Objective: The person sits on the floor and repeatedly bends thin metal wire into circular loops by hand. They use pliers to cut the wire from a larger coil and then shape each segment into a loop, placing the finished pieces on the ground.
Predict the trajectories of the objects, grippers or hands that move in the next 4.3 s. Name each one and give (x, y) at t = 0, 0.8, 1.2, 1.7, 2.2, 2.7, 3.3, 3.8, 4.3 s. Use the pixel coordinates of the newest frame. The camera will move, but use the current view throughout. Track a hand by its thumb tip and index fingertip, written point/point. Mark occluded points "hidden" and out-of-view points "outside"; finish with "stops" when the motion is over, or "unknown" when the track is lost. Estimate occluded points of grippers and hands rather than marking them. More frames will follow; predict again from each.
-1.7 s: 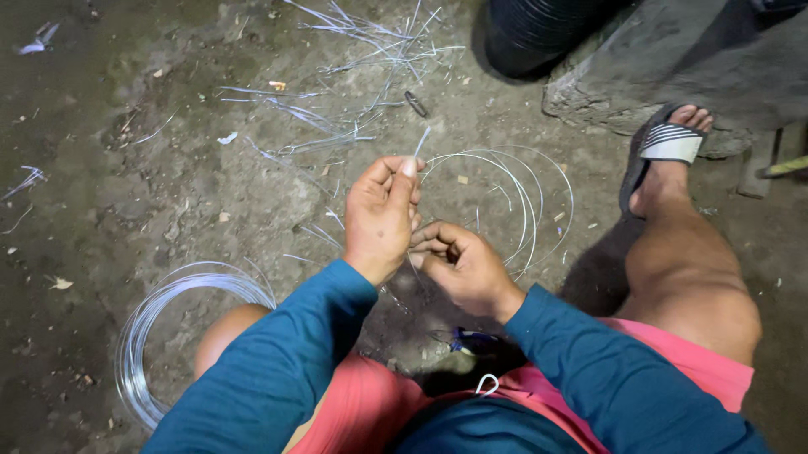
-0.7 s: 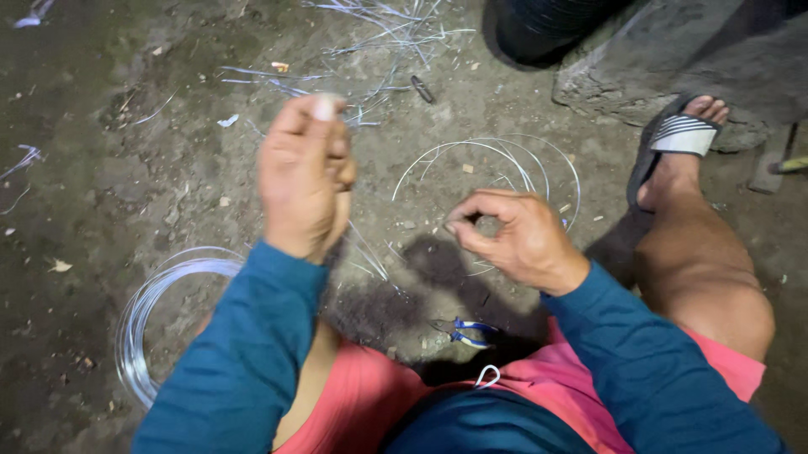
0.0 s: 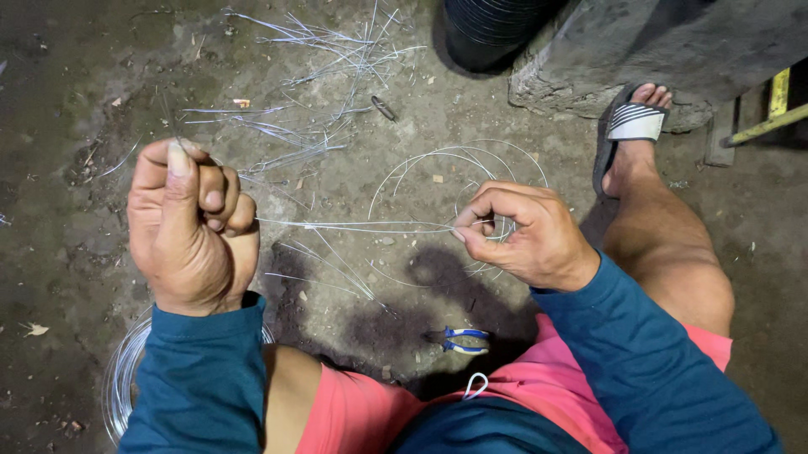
thin silver wire segment: (353, 226) (424, 197) (430, 218) (428, 220) (430, 222) (415, 206) (438, 244) (439, 256) (443, 250)
left hand: (174, 154)/(196, 169) (419, 226)/(412, 206) (427, 218)/(427, 211) (422, 216)/(423, 211) (424, 220)/(427, 218) (432, 245)/(433, 260) (432, 251)/(427, 247) (433, 252)/(435, 268) (438, 255)/(431, 254)
right hand: (463, 234)/(466, 226) (453, 202)/(453, 204) (437, 220)/(438, 223) (445, 223)/(435, 224) (442, 222)/(439, 227) (452, 260)/(454, 249) (461, 238)/(454, 251) (458, 272)/(457, 258) (461, 243)/(451, 255)

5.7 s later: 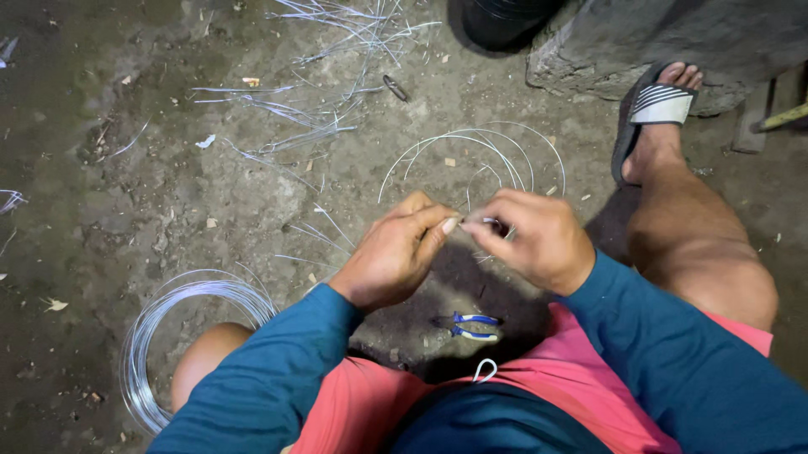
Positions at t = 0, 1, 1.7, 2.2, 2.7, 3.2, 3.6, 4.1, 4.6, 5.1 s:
thin silver wire segment: (454, 223) (521, 160) (459, 198) (451, 183) (373, 239) (352, 246) (353, 193) (353, 193) hidden hidden
thin silver wire segment: hidden (481, 144) (481, 144) (481, 144) (481, 144) (481, 144) (511, 137) (499, 141) (498, 145) (374, 131)
left hand: (446, 230)/(453, 217) (398, 212)/(403, 196) (452, 209)/(453, 198) (438, 196)/(440, 172) (371, 231)/(379, 230) (370, 266)/(380, 260) (427, 249)/(441, 205) (427, 260)/(431, 217) (411, 243)/(410, 203) (394, 145)/(390, 148)
right hand: (471, 232)/(482, 222) (681, 86)/(674, 95) (472, 183)/(474, 200) (469, 191)/(464, 203) (476, 169)/(473, 170) (509, 212)/(512, 211) (502, 208)/(511, 209) (497, 209)/(507, 212) (518, 182)/(520, 189) (462, 148)/(463, 147)

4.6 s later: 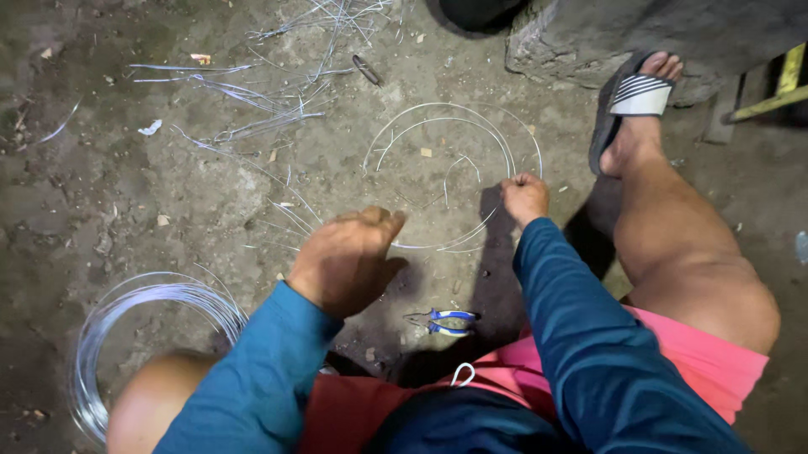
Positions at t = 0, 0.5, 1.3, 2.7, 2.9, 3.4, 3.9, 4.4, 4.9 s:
thin silver wire segment: (510, 170) (389, 210) (407, 272) outside (369, 371) (401, 411) (396, 410) (357, 331) (362, 232)
left hand: (403, 267)/(401, 220) (384, 158)/(377, 155) (256, 153)/(276, 150) (354, 143)/(369, 132) (377, 150)/(387, 136) (415, 177)/(416, 167) (410, 178)/(415, 169) (353, 145)/(371, 135) (233, 128)/(262, 118)
right hand: (506, 182)/(507, 188) (459, 159)/(459, 157) (510, 134)/(541, 93) (410, 282)/(394, 282) (417, 270)/(406, 256) (445, 190)/(449, 137) (436, 194)/(430, 157) (389, 249)/(386, 238) (438, 235)/(444, 224)

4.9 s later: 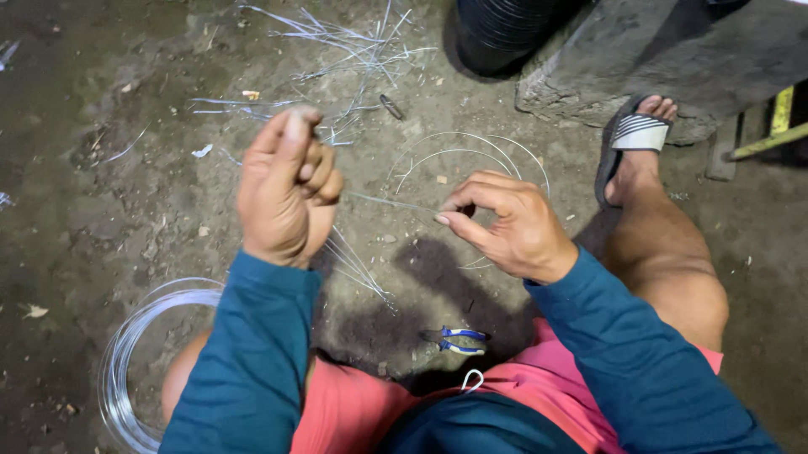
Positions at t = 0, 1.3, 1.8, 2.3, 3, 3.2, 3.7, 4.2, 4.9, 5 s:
thin silver wire segment: (385, 202) (443, 187) (445, 182) (414, 185) (419, 183) (458, 218) (445, 205) (436, 182) (462, 223) (466, 231)
left hand: (294, 125)/(315, 119) (234, 111)/(241, 88) (446, 215)/(441, 188) (448, 212)/(450, 209) (447, 210)/(446, 209) (450, 222)/(440, 227) (448, 221)/(444, 240) (451, 235)/(441, 244) (459, 241)/(453, 240) (458, 239)/(452, 238)
right hand: (447, 221)/(451, 212) (489, 202)/(493, 202) (472, 201)/(473, 204) (461, 220)/(457, 220) (465, 216)/(462, 223) (463, 222)/(462, 228) (469, 240)/(465, 223) (469, 234)/(462, 236) (478, 232)/(473, 245) (478, 232)/(472, 242)

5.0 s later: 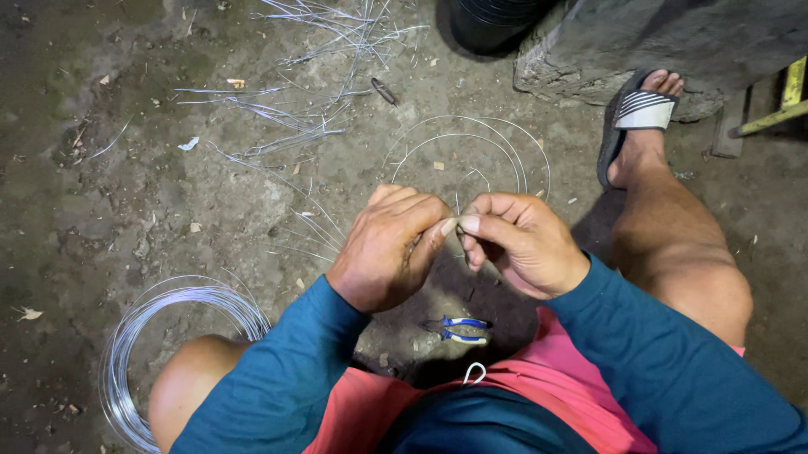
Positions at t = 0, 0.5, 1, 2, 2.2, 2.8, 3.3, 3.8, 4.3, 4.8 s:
thin silver wire segment: (454, 222) (454, 245) (454, 241) (441, 165) (411, 158) (337, 237) (337, 237) hidden hidden hidden
thin silver wire segment: hidden hidden (509, 171) (509, 171) (509, 171) (509, 171) (510, 174) (502, 168) (371, 193) (397, 250)
left hand: (450, 229)/(444, 228) (443, 249)/(448, 261) (446, 243)/(444, 224) (354, 197)/(340, 189) (306, 200)/(279, 140) (305, 207)/(294, 138) (336, 212)/(329, 148) (366, 224)/(361, 180) (339, 141)/(345, 152) (257, 124)/(247, 109)
right hand: (473, 219)/(466, 230) (469, 257)/(470, 244) (471, 255)/(483, 249) (604, 117)/(611, 136) (533, 142)/(528, 150) (407, 275)/(404, 278) (493, 222)/(509, 229) (496, 190)/(499, 183) (435, 190)/(429, 180) (543, 141)/(546, 135)

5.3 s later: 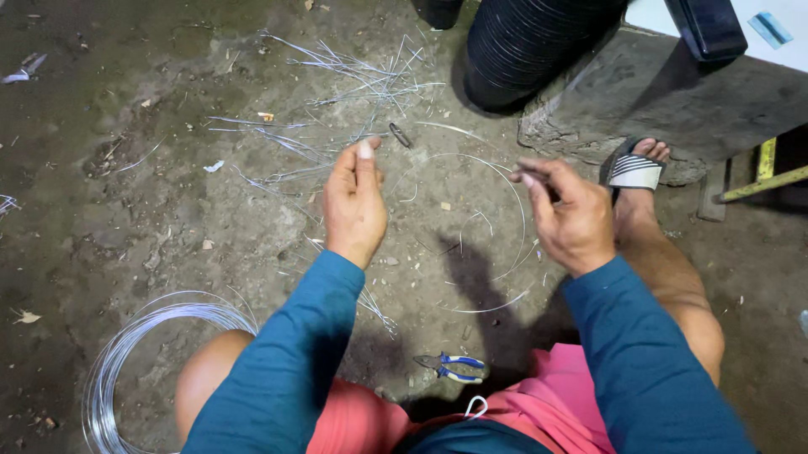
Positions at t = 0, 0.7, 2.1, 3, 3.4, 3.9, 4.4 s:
thin silver wire segment: (492, 308) (492, 299) (420, 322) (433, 288) (436, 295) (419, 267) (407, 210)
left hand: (368, 157)/(378, 144) (384, 174)/(396, 171) (400, 166)/(408, 159) (445, 197)/(446, 193) (439, 193)/(444, 190) (402, 169)/(414, 165) (302, 140)/(319, 140)
right hand: (534, 176)/(531, 159) (594, 148)/(593, 137) (442, 299)/(428, 299) (461, 211)/(461, 176) (456, 214)/(457, 182) (415, 260)/(412, 256) (473, 244)/(479, 234)

